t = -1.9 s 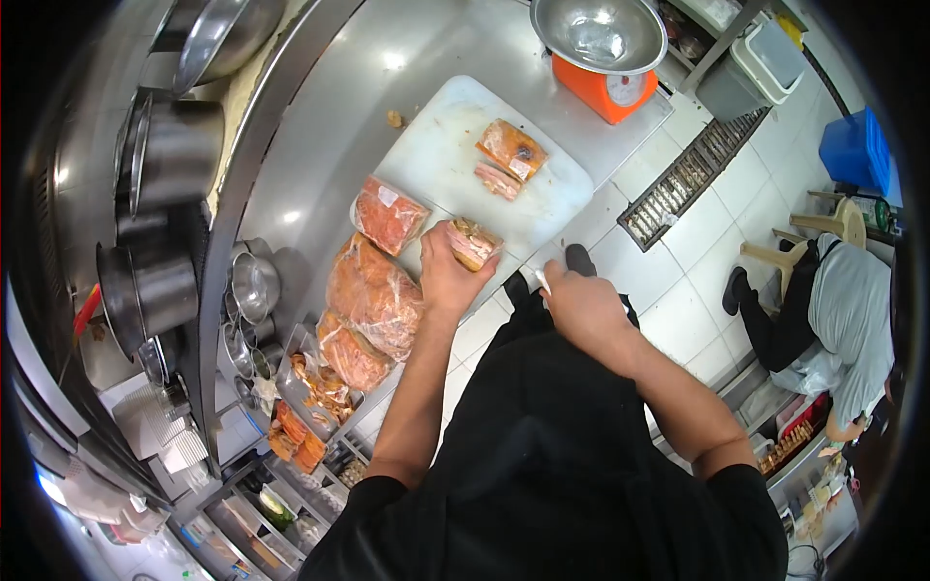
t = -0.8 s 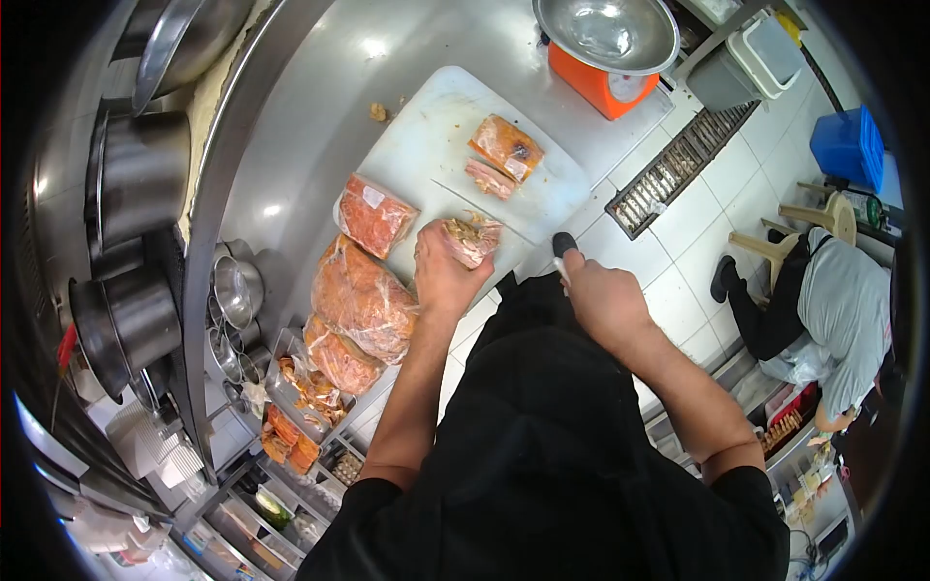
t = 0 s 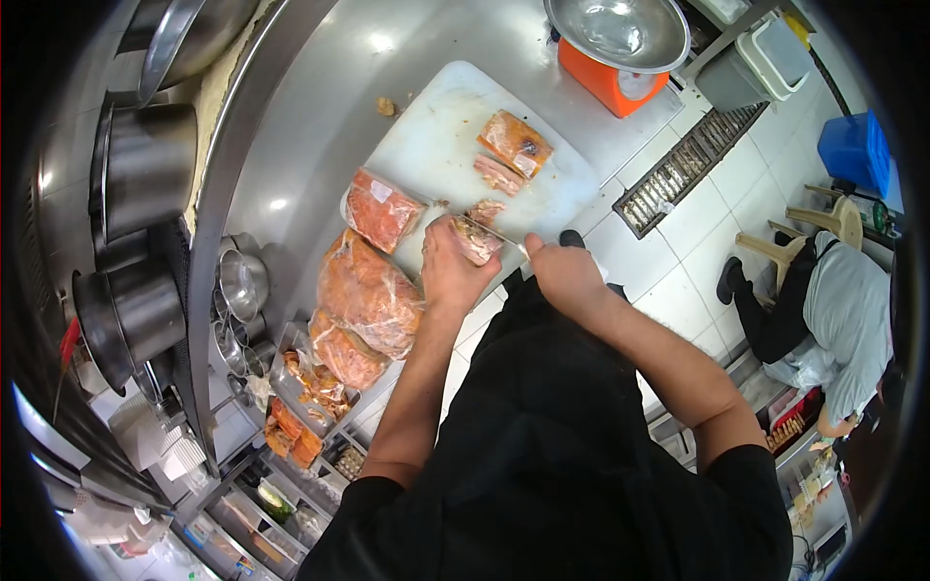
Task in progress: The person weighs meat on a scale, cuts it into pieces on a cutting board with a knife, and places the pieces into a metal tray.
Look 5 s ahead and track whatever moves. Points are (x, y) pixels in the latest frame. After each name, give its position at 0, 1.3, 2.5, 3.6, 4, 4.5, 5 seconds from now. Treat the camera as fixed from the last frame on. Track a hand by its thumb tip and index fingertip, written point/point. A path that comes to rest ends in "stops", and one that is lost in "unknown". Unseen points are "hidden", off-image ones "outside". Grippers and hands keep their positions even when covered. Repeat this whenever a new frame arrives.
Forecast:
yellow-handled kitchen knife: (491, 232) (493, 195) (496, 187) (490, 196) (493, 200) (495, 192) (563, 199)
white cloth: (602, 272) hidden (555, 205) (543, 213) (535, 214) (568, 267) (598, 321)
roast pork belly block: (475, 240) (346, 321) (278, 444) (280, 441) (278, 437) stops
left hand: (495, 256)/(449, 216) (362, 344)/(294, 319) (273, 443)/(269, 455) (281, 441)/(281, 454) (281, 437)/(281, 452) (273, 442)/(272, 452) (316, 332)/(295, 321)
right hand: (541, 263)/(542, 252) (549, 240)/(559, 218) (517, 226)/(534, 215) (509, 238)/(530, 229) (510, 241)/(530, 229) (522, 247)/(535, 232) (590, 273)/(613, 269)

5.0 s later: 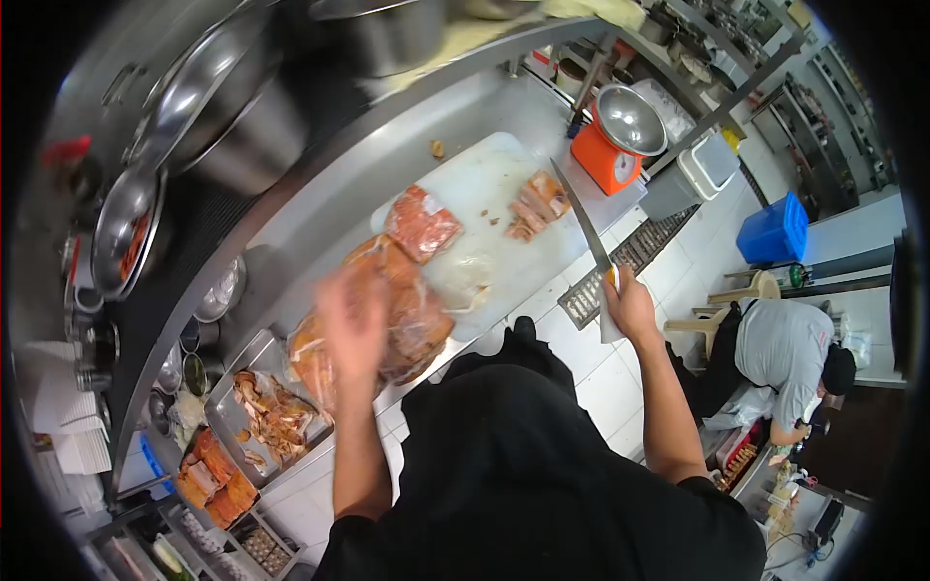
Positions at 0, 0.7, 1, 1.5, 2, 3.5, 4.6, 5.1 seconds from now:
yellow-handled kitchen knife: (587, 228) (594, 227) (586, 233) (553, 260) (500, 280) (602, 239) (573, 227) (565, 222)
white cloth: (609, 322) (636, 305) (642, 301) (586, 310) (538, 335) (631, 318) (615, 293) (599, 294)
roast pork belly block with dark spot: (546, 196) (546, 196) (546, 196) (546, 196) (546, 196) (552, 196) (529, 213) (529, 213)
pork trimmings: (525, 221) (528, 219) (524, 230) (524, 223) (458, 237) hidden hidden hidden
clear plastic wrap: (551, 200) (551, 200) (551, 200) (551, 200) (551, 200) (553, 201) (333, 258) (262, 397)
left hand: (376, 287)/(356, 269) (539, 227)/(524, 210) (538, 253)/(519, 218) (541, 218)/(512, 195) (463, 219)/(454, 207) (562, 216)/(565, 187) (299, 286)/(289, 277) (253, 396)/(252, 401)
right hand: (604, 282)/(619, 280) (621, 272)/(631, 266) (629, 279)/(636, 270) (572, 287)/(576, 285) (514, 304)/(518, 296) (622, 282)/(632, 280) (600, 263)/(607, 259) (584, 258)/(593, 252)

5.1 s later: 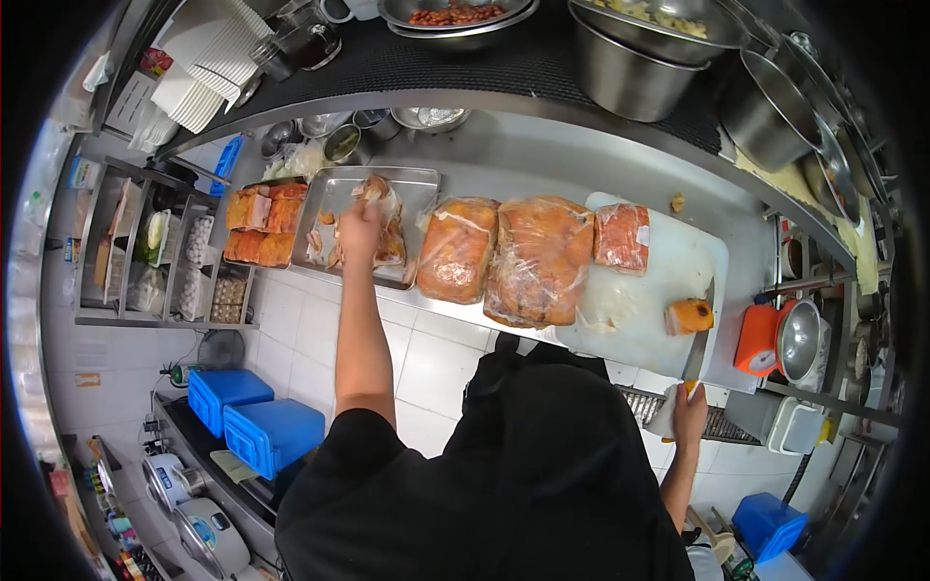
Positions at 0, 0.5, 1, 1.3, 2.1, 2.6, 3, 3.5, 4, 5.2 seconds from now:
roast pork belly block with dark spot: (689, 317) (689, 317) (689, 317) (689, 317) (689, 317) (689, 317) (689, 317) (741, 331) (809, 341) (799, 343)
clear plastic wrap: (381, 212) (380, 199) (349, 194) (316, 217) (302, 159) (308, 152) hidden hidden hidden hidden
left hand: (378, 204)/(371, 206) (400, 213)/(393, 212) (322, 190)/(328, 195) (290, 212)/(295, 217) (325, 158)/(321, 159) (311, 170)/(288, 165) (679, 335)/(682, 288) (752, 350)/(746, 320) (803, 363)/(815, 326) (791, 363)/(808, 330)

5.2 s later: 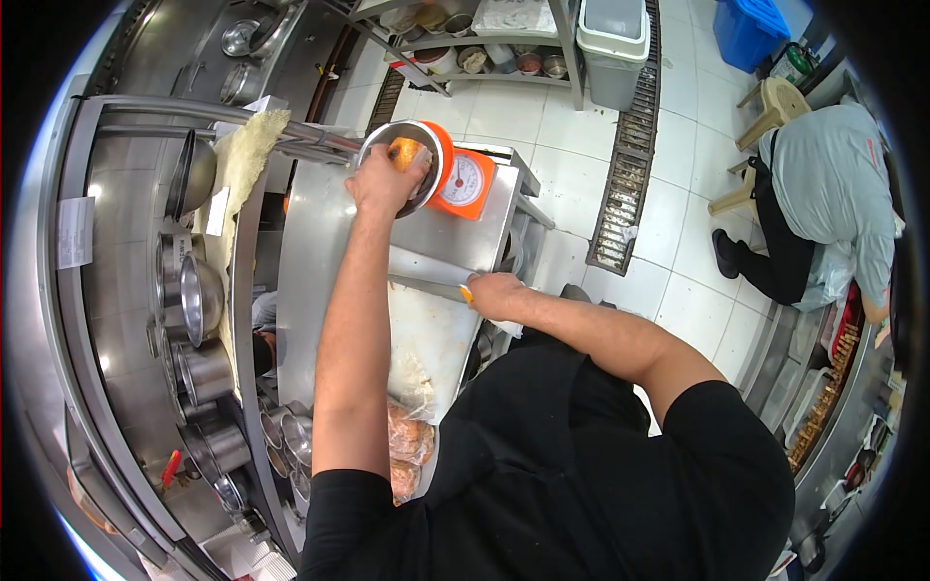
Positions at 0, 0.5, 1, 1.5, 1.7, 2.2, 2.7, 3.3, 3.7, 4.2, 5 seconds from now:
yellow-handled kitchen knife: (430, 286) (441, 290) (426, 320) (443, 327) (427, 324) (398, 316) (417, 323) (404, 309) (427, 333) (416, 327) (418, 305)
white cloth: (507, 327) (508, 328) (511, 339) (515, 352) (517, 358) (482, 346) (520, 320) (519, 322) (518, 323) (517, 325) (504, 331)
roast pork belly block with dark spot: (407, 155) (387, 286) (419, 339) (426, 339) (426, 339) (426, 338) (425, 339) (434, 348) (433, 347) (433, 346) (418, 354)
left hand: (425, 171)/(385, 152) (387, 308)/(372, 271) (412, 343)/(393, 331) (405, 330)/(401, 330) (406, 329)/(403, 329) (405, 332)/(400, 329) (405, 330)/(400, 328) (413, 342)/(407, 338) (414, 338)/(406, 335) (415, 336)/(407, 333) (416, 357)/(383, 349)
right hand: (474, 304)/(480, 289) (473, 305)/(480, 290) (476, 335)/(483, 321) (494, 337)/(499, 328) (481, 333)/(483, 325) (449, 319)/(448, 313) (476, 335)/(475, 329) (458, 309)/(455, 304) (488, 348)/(489, 339) (469, 341)/(470, 335) (466, 312)/(470, 299)

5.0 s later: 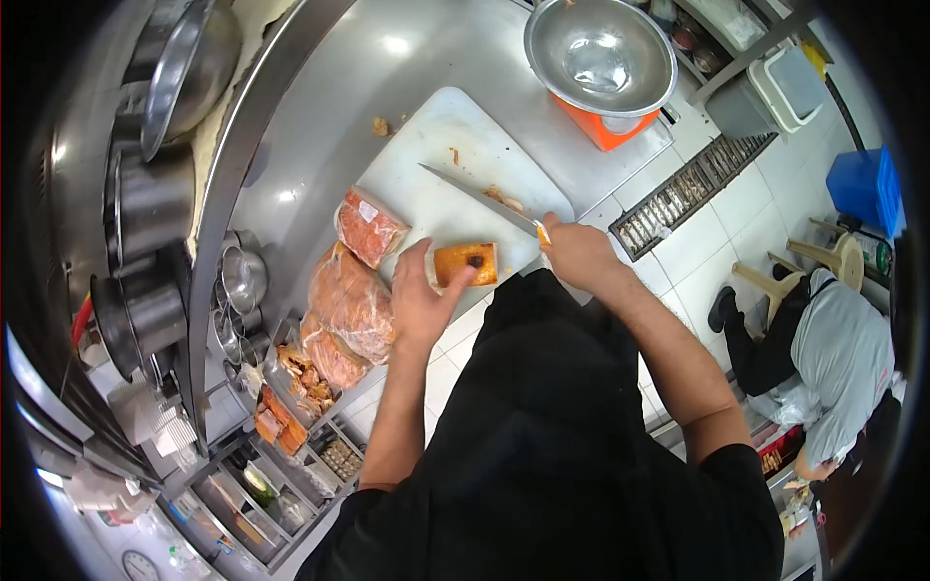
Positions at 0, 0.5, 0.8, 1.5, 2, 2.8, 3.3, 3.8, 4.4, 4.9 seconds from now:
yellow-handled kitchen knife: (491, 203) (485, 206) (486, 207) (499, 241) (494, 234) (477, 209) (488, 212) (481, 214) (499, 188) (492, 198)
white cloth: (578, 293) (571, 290) (570, 294) (587, 312) (601, 327) (573, 311) (558, 302) (562, 295) (569, 281) (551, 284)
roast pork belly block with dark spot: (466, 264) (445, 279) (422, 248) (478, 232) (478, 229) (472, 235) (465, 228) (417, 272) (272, 422) (266, 418)
left hand: (468, 271)/(426, 239) (452, 283)/(441, 260) (446, 267)/(407, 242) (493, 255)/(454, 204) (491, 252)/(457, 203) (485, 257)/(456, 208) (482, 252)/(452, 202) (424, 300)/(395, 277) (273, 424)/(271, 430) (273, 422)/(263, 428)
right hand: (548, 247)/(557, 234) (543, 250)/(553, 234) (538, 252)/(550, 232) (541, 309)/(557, 301) (544, 299)/(546, 291) (528, 260)/(532, 246) (534, 259)/(544, 244) (528, 259)/(541, 239) (533, 245)/(549, 223) (517, 252)/(541, 237)

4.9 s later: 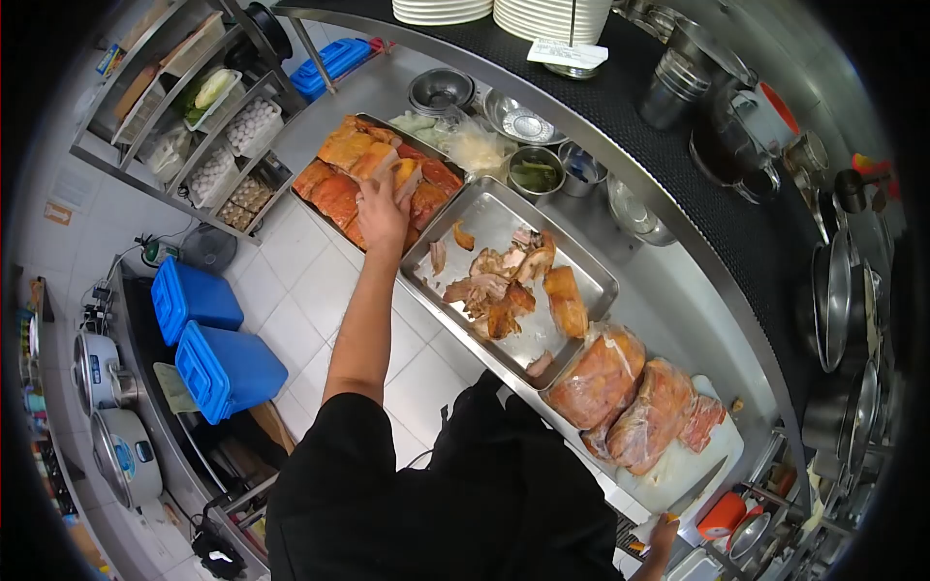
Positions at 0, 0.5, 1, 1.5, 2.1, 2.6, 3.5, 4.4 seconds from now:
yellow-handled kitchen knife: (693, 492) (694, 486) (674, 534) (668, 515) (669, 467) (616, 378) (675, 506) (691, 501)
white cloth: (642, 532) (633, 547) (622, 564) (630, 538) (629, 509) (601, 462) (621, 551) (634, 552)
pork trimmings: (692, 498) (692, 498) (692, 498) (693, 491) (697, 421) hidden hidden hidden
small plastic-wrapped meat slab: (700, 423) (700, 423) (700, 423) (700, 423) (700, 423) (700, 423) (701, 426) (683, 471)
left hand: (407, 199)/(390, 173) (432, 201)/(387, 181) (690, 514)/(716, 495) (699, 506)/(717, 489) (715, 426)/(733, 417) (521, 256)/(511, 239) (706, 430)/(731, 414) (679, 485)/(705, 463)
right hand: (664, 512)/(668, 518) (662, 512)/(662, 512) (648, 551)/(643, 551) (657, 524)/(651, 523) (656, 481)/(658, 476) (609, 427)/(619, 416) (646, 534)/(645, 540) (659, 533)/(661, 539)

